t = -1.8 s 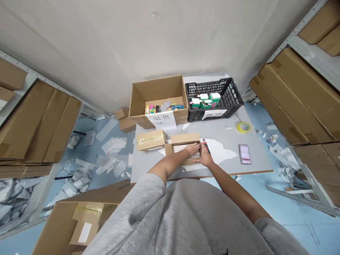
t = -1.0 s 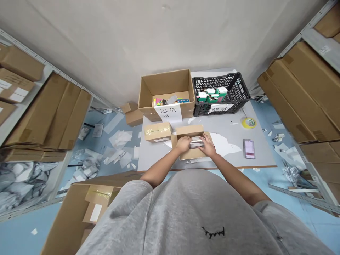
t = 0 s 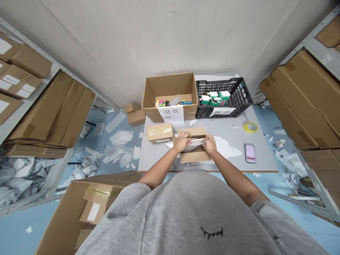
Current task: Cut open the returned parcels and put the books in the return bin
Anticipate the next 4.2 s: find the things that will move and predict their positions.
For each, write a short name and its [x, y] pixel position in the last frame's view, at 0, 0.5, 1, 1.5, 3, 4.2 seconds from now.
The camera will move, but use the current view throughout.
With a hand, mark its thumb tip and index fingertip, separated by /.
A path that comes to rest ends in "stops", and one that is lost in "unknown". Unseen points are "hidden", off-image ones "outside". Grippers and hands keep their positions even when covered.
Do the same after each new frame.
colorful children's books: [196, 142] [195, 139] [198, 136] [202, 126] [191, 126] [192, 124]
left hand: [192, 142]/[192, 142] [191, 142]/[192, 142] [187, 142]/[190, 138] [185, 129]/[190, 133] [183, 121]/[186, 123] [193, 123]/[196, 127]
right hand: [203, 145]/[200, 142] [196, 142]/[194, 141] [204, 135]/[202, 136] [209, 129]/[205, 128] [196, 132]/[197, 125] [195, 134]/[194, 128]

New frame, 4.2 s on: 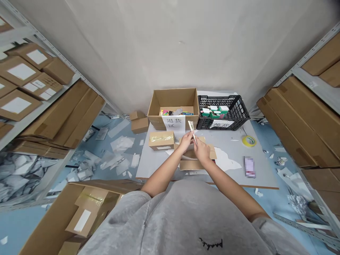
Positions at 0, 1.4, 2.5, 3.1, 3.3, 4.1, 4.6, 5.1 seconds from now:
colorful children's books: [193, 132] [192, 132] [189, 134] [172, 108] [173, 112] stops
left hand: [194, 131]/[196, 135] [189, 129]/[189, 131] [189, 135]/[184, 134] [163, 104]/[162, 101] [166, 108]/[163, 106] [166, 109]/[165, 103] [181, 154]/[178, 149] [187, 155]/[186, 150]
right hand: [195, 142]/[194, 136] [207, 131]/[205, 127] [202, 132]/[200, 128] [173, 105]/[176, 98] [172, 110]/[175, 102] [176, 108]/[175, 105] [202, 154]/[207, 149] [214, 158]/[214, 155]

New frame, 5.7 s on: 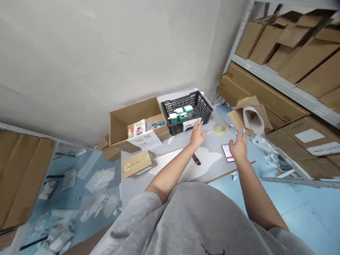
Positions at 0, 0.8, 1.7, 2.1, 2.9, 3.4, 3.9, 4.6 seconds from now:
small taped cardboard parcel: [139, 164] [136, 163] [168, 160] [169, 160] [167, 161] [166, 161] [166, 155] [166, 164]
red and black utility knife: [196, 159] [196, 159] [192, 153] [192, 154] [185, 149] stops
right hand: [230, 141]/[238, 132] [148, 162]/[149, 157] [187, 157]/[188, 156] [190, 158]/[193, 155] [176, 155]/[182, 153] [174, 158]/[180, 155] [176, 154]/[181, 154] [175, 158]/[182, 155]

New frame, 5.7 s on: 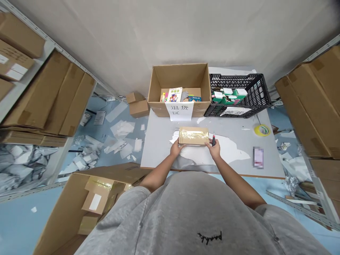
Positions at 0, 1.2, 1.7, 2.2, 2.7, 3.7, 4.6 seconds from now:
red and black utility knife: [214, 141] [210, 137] [208, 134] [208, 133] [211, 138] [211, 141] hidden
right hand: [206, 142]/[211, 141] [205, 141]/[209, 141] [202, 134]/[206, 137] [199, 135]/[206, 136] [207, 132]/[208, 135] [203, 144]/[209, 144] unknown

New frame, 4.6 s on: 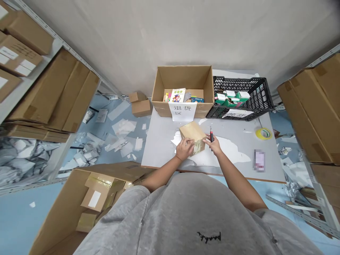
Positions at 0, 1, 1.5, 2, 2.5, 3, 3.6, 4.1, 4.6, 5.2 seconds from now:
red and black utility knife: hidden [209, 134] [192, 141] [190, 140] [195, 141] [213, 144] [217, 149] [218, 140] [212, 138] [212, 141]
left hand: [194, 145]/[195, 141] [181, 141]/[179, 138] [185, 142]/[181, 142] [185, 143]/[180, 141] [184, 143]/[180, 142] [184, 143]/[180, 142] [184, 144]/[180, 144] [185, 147]/[180, 147] [203, 138]/[200, 129] [203, 137]/[199, 129]

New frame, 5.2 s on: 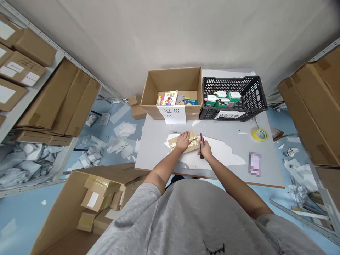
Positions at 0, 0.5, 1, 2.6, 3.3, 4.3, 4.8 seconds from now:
red and black utility knife: [202, 144] [198, 148] [196, 145] [205, 145] [204, 148] stops
left hand: [193, 140]/[190, 132] [192, 139]/[190, 132] [192, 138]/[190, 132] [199, 151]/[194, 142] [199, 149]/[194, 142] [199, 150]/[195, 144] [200, 149]/[196, 134]
right hand: [201, 142]/[200, 143] [197, 142]/[196, 144] [196, 141]/[196, 143] [203, 143]/[203, 139] [203, 146]/[201, 141] [203, 149]/[202, 144] [207, 149]/[206, 144]

